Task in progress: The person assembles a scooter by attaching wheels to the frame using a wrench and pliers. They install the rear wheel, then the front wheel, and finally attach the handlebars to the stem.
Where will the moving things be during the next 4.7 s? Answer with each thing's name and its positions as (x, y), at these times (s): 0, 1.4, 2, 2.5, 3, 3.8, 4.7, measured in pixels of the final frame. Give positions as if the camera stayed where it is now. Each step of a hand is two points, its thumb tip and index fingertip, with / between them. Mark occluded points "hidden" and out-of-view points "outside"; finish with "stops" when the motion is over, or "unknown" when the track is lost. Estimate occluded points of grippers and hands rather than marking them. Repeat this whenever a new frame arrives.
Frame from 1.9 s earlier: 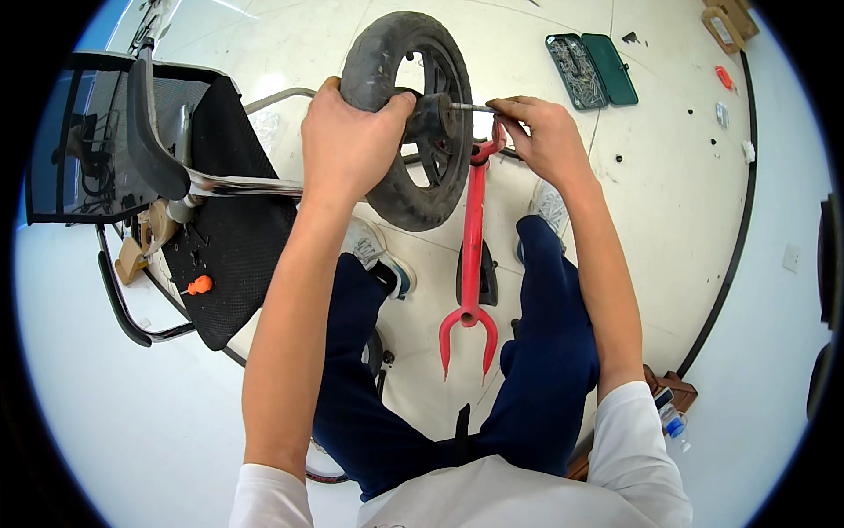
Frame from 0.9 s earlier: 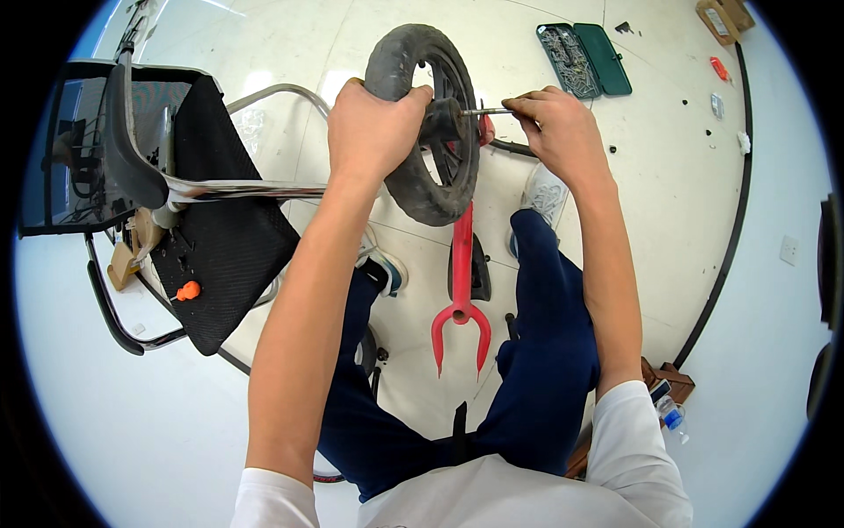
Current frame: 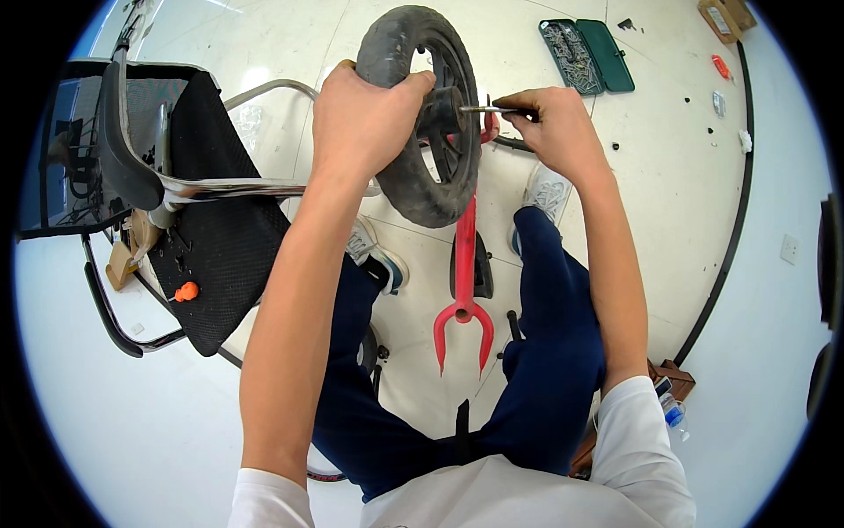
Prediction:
black wheel with worn tire: (422, 117) (433, 109) (437, 112) (445, 111) (451, 111) (456, 111) (506, 110)
left hand: (424, 81)/(382, 94) (445, 74)/(395, 79) (446, 81)/(401, 86) (467, 80)/(418, 80) (488, 78)/(430, 69) (502, 80)/(439, 69) (412, 136)/(474, 114)
right hand: (515, 114)/(506, 102) (501, 110)/(493, 87) (504, 110)/(503, 99) (514, 115)/(511, 104) (511, 112)/(511, 102) (507, 109)/(502, 101) (550, 108)/(547, 96)

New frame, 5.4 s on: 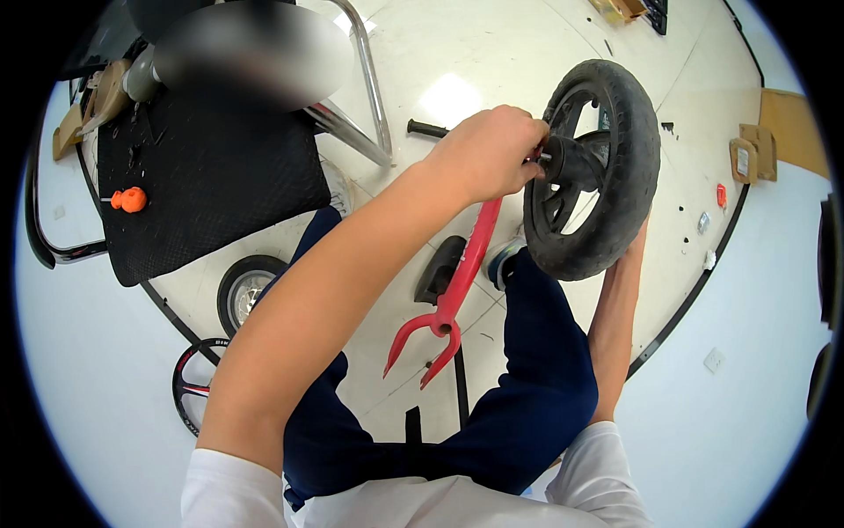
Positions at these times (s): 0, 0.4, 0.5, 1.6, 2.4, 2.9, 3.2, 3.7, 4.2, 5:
black wheel with worn tire: (593, 169) (590, 168) (603, 172) (567, 149) (553, 147) (550, 148) (549, 146) (555, 149) (543, 143) (543, 144)
metal axle bolt with nuts: (545, 157) hidden hidden (518, 131) (509, 131) (507, 132) (508, 131) (504, 130) (571, 154) (574, 157)
left hand: (534, 168)/(530, 148) (528, 163)/(531, 154) (549, 158)/(552, 150) (511, 120)/(506, 112) (502, 124)/(502, 130) (500, 121)/(499, 129) (501, 123)/(500, 131) (515, 136)/(526, 99) (516, 154)/(537, 134) (517, 156)/(532, 135)
right hand: (607, 179)/(610, 166) (611, 175)/(608, 162) (611, 175)/(608, 161) (592, 172)/(593, 160) (587, 169)/(587, 157) (583, 161)/(576, 162) (591, 151)/(575, 160) (594, 149)/(571, 166) (586, 147)/(564, 158) (588, 162)/(578, 165)

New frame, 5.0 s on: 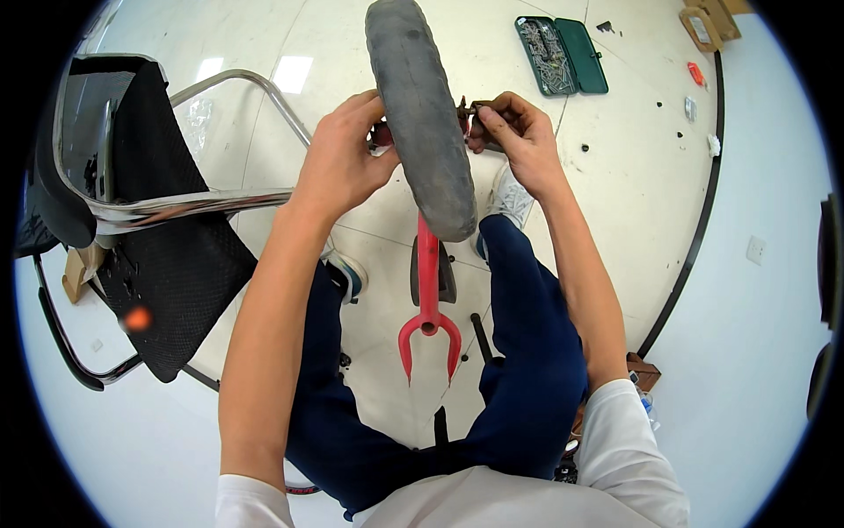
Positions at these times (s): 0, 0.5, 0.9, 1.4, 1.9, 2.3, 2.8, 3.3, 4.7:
black wheel with worn tire: (423, 119) (427, 117) (428, 121) (420, 119) (420, 120) (419, 121) (419, 121) (419, 123) (409, 137)
metal axle bolt with nuts: (468, 112) (474, 112) (473, 110) (471, 110) (469, 112) (464, 112) (462, 110) (462, 111) (457, 126)
left hand: (398, 146)/(403, 118) (399, 144)/(406, 102) (376, 137)/(379, 120) (376, 137)/(383, 132) (379, 137)/(382, 132) (374, 137)/(377, 132) (373, 136)/(377, 131) (376, 136)/(379, 132) (368, 159)/(370, 153)
right hand: (484, 109)/(479, 117) (491, 105)/(484, 106) (480, 115)/(479, 104) (478, 115)/(477, 104) (481, 104)/(480, 117) (474, 104)/(474, 110) (469, 111)/(466, 101) (471, 110)/(466, 104) (444, 142)/(454, 115)

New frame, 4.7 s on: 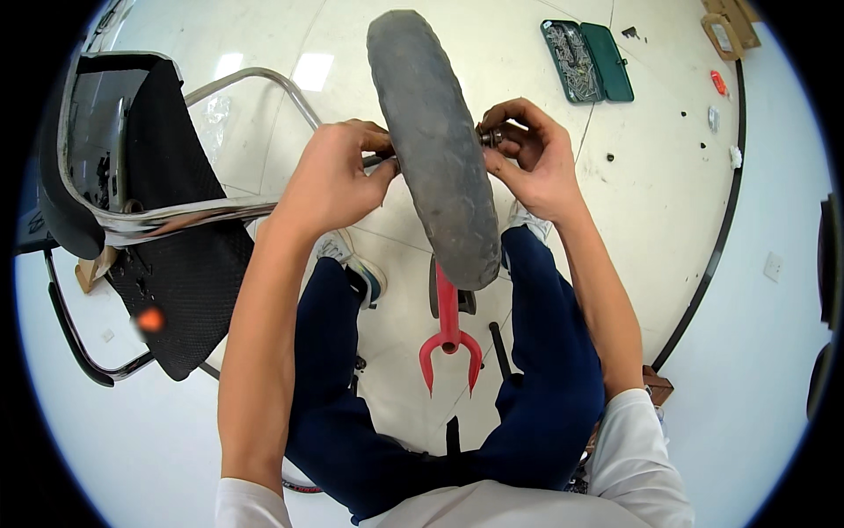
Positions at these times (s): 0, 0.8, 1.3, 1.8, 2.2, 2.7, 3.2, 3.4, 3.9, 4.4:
black wheel with worn tire: (437, 148) (529, 135) (523, 113) (364, 127) (387, 129) (413, 124) (389, 125) (398, 123) stops
metal axle bolt with nuts: (488, 137) (438, 100) (449, 64) (454, 126) (471, 117) (496, 121) (479, 119) (483, 123) (485, 118) (491, 120)
left hand: (394, 169)/(396, 163) (403, 114)/(426, 133) (429, 98)/(435, 88) (365, 115)/(383, 96) (346, 107)/(373, 92) (341, 110)/(383, 108) (335, 108)/(361, 122) (324, 105)/(353, 125) stops
right hand: (474, 154)/(484, 125) (498, 163)/(498, 127) (527, 145)/(521, 103) (448, 142)/(448, 109) (469, 131)/(469, 110) (474, 127)/(470, 116) (470, 133)/(467, 118) (476, 142)/(472, 113) (471, 136)/(474, 98) (482, 152)/(473, 102)

